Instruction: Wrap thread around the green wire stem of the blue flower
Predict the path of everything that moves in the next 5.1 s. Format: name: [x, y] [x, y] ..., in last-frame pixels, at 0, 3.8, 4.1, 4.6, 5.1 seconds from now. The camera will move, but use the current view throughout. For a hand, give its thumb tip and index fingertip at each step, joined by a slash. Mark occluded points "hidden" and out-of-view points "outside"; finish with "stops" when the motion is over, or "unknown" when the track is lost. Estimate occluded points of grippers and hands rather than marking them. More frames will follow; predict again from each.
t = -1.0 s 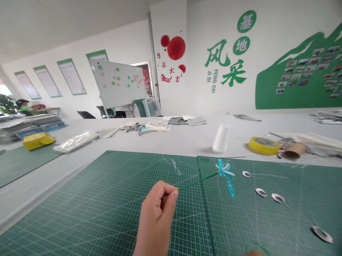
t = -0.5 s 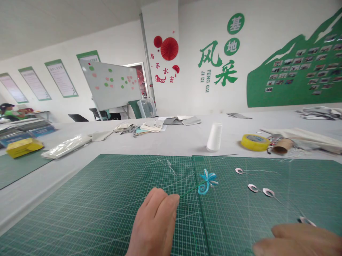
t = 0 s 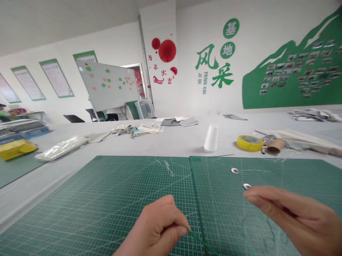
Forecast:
blue flower with thread-wrapped green wire stem: [206, 247] [205, 186] [218, 236] [217, 248] outside
left hand: [183, 222]/[191, 240] [164, 192]/[171, 190] [168, 201]/[171, 213] [180, 227]/[183, 242] [209, 254]/outside

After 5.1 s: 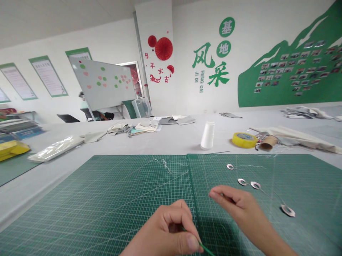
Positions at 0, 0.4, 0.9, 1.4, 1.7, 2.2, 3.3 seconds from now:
blue flower with thread-wrapped green wire stem: [209, 252] [224, 185] [242, 194] [235, 202] [232, 201] [243, 196] [230, 190]
left hand: [203, 243]/[202, 250] [174, 196]/[171, 200] [190, 201]/[189, 211] [187, 203]/[192, 212] [188, 202]/[193, 211] [194, 205]/[191, 217] [195, 203]/[193, 218]
right hand: [213, 191]/[212, 202] [214, 197]/[217, 211] [202, 221]/[190, 198] unknown

